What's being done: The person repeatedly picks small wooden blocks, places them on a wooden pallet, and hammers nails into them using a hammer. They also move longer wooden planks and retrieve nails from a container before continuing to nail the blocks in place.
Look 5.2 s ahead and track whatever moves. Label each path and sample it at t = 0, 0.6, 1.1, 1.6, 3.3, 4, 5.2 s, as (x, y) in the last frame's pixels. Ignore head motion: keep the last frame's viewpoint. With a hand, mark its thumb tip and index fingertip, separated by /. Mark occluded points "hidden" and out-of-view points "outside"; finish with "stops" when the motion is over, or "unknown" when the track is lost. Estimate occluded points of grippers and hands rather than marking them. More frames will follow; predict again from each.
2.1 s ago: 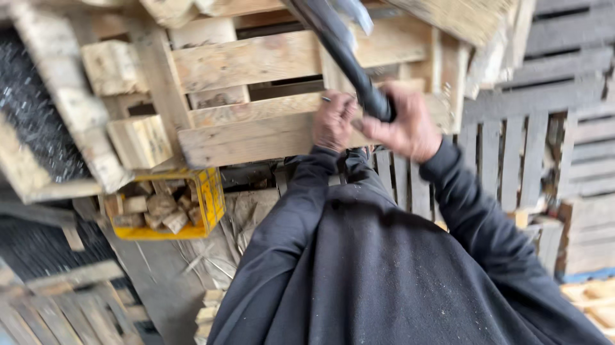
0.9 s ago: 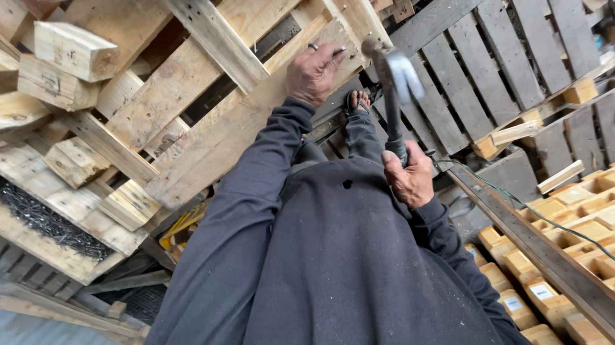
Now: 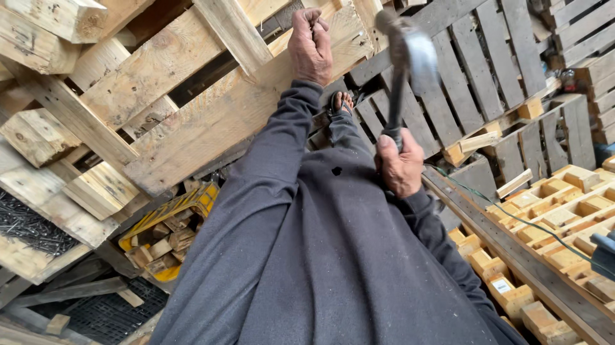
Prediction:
claw hammer: (398, 86) (579, 191) outside hidden outside (368, 77) (359, 77)
handful of nails: (315, 21) (313, 21) (312, 25) (309, 23) (323, 49) (267, 29) (301, 75)
left hand: (315, 26)/(317, 13) (317, 25)/(318, 14) (313, 24)/(316, 19) (312, 22)/(313, 16) (331, 59)/(329, 51) (272, 29)/(279, 32) (294, 56)/(295, 60)
right hand: (386, 137)/(384, 143) (602, 234)/(550, 174) outside outside (380, 7)/(384, 16) (376, 127)/(382, 119) (360, 126)/(365, 126)

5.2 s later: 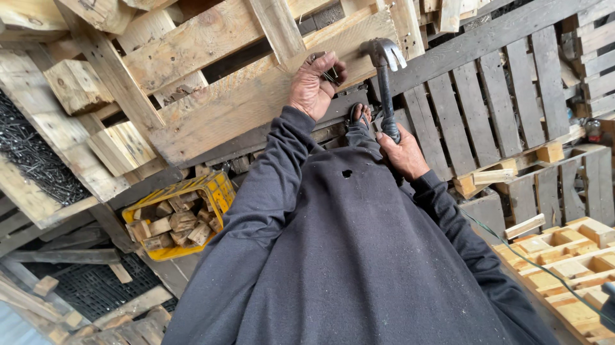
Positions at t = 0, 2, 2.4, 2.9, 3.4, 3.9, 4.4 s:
claw hammer: (385, 88) (559, 107) (449, 24) (418, 32) (389, 63) outside outside
handful of nails: (330, 75) (304, 26) (305, 25) (304, 22) (304, 19) (265, 74) hidden
long wooden plank: (274, 94) (274, 94) (274, 94) (274, 94) (274, 94) (274, 94) (258, 91)
left hand: (327, 56)/(327, 60) (311, 18)/(305, 19) (313, 16)/(306, 14) (311, 20)/(305, 17) (307, 15)/(302, 15) (267, 59)/(270, 57) (205, 155)/(131, 140)
right hand: (378, 135)/(383, 137) (535, 159)/(518, 106) (445, 95)/(444, 106) (427, 90)/(424, 112) (404, 113)/(408, 125) (375, 22)/(392, 7) (321, 38)/(328, 37)

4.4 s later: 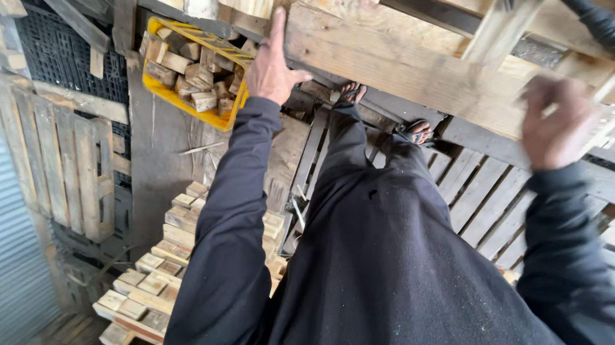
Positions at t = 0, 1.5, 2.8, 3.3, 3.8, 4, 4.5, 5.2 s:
claw hammer: (591, 19) hidden hidden hidden hidden (524, 116) (448, 151) (560, 200)
handful of nails: hidden hidden hidden (410, 77) (395, 89) (404, 89) (424, 67) (432, 48)
long wooden plank: (423, 75) (427, 85) (433, 90) (432, 82) stops
left hand: (309, 74)/(275, 2) (391, 96)/(397, 65) (409, 104)/(423, 54) (407, 58)/(418, 55) (402, 67)/(400, 72) (418, 70)/(410, 76) (443, 81)/(444, 71) (438, 46)/(446, 44)
right hand: (526, 90)/(532, 95) (408, 103)/(421, 83) (409, 122)/(440, 97) (560, 71)/(563, 68) (582, 82)/(594, 90) (499, 148)/(504, 150) (415, 187)/(415, 192) (452, 205)/(451, 197)

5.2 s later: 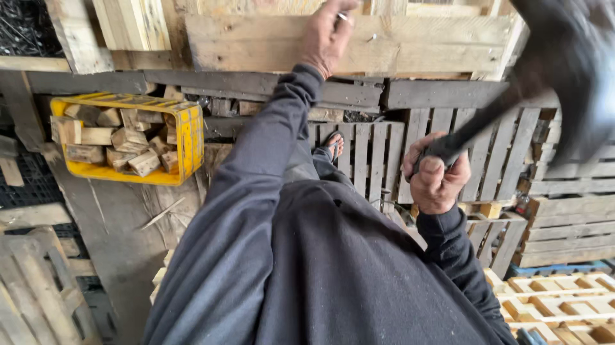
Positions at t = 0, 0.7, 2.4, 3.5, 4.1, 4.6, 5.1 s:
claw hammer: (509, 101) (415, 75) (408, 81) (372, 103) (372, 89) (380, 80) (376, 106)
handful of nails: (342, 17) outside hidden (341, 51) outside outside outside
left hand: (346, 13)/(352, 9) outside (305, 16)/(301, 38) (349, 55)/(350, 47) outside outside outside
right hand: (421, 148)/(418, 143) (417, 123)/(414, 129) (390, 131)/(388, 131) (365, 150)/(366, 157) (370, 145)/(369, 151) (375, 137)/(372, 147) (369, 145)/(367, 157)

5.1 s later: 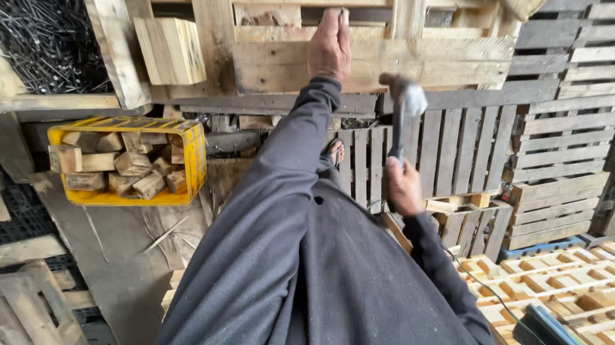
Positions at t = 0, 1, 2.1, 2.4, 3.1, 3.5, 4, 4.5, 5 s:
claw hammer: (399, 120) (388, 10) hidden hidden hidden (449, 20) outside (374, 16) (321, 62)
handful of nails: (342, 14) hidden hidden hidden hidden (223, 92) (276, 87) (235, 45) (255, 42)
long wooden plank: (373, 64) (373, 64) (351, 61) (352, 64) (353, 70) (364, 52) stops
left hand: (345, 13)/(343, 10) outside (242, 61)/(232, 63) (245, 61)/(233, 65) (243, 69)/(235, 61) (217, 78)/(223, 73) (256, 78)/(266, 73) (240, 39)/(236, 36) (261, 38)/(258, 39)
right hand: (394, 155)/(392, 166) (410, 58)/(424, 51) (290, 73)/(270, 68) (285, 80)/(269, 76) (273, 91)/(279, 73) (293, 122)/(294, 81) (423, 3)/outside (404, 84)/(410, 53) (344, 127)/(346, 119)

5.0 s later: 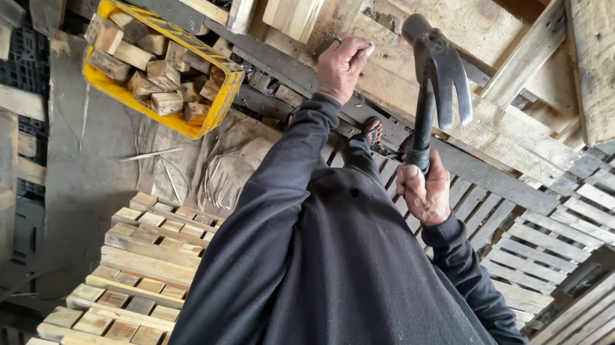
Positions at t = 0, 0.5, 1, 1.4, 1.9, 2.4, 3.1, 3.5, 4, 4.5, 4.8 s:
claw hammer: (426, 101) (545, 122) (605, 221) (573, 124) (514, 125) (421, 75) (410, 108) (412, 122) (406, 139) (415, 143) (506, 198)
handful of nails: (363, 46) (324, 22) hidden hidden hidden hidden (349, 68) (342, 67) (367, 62) (368, 73) hidden
left hand: (371, 46)/(367, 45) (332, 13)/(333, 6) (315, 9)/(327, 21) (309, 10)/(328, 2) (321, 10)/(318, 11) (321, 4)/outside (336, 45)/(347, 43) (343, 45)/(344, 58) (378, 68)/(378, 63) (380, 78)/(386, 71) (368, 31)/(367, 31)
right hand: (409, 165)/(409, 156) (449, 174)/(441, 156) (501, 198)/(487, 163) (496, 180)/(498, 164) (514, 151)/(518, 129) (412, 127)/(410, 128) (400, 147)/(395, 157) (400, 161)/(397, 164) (388, 175)/(391, 174) (383, 183)/(381, 182) (425, 215)/(416, 208)

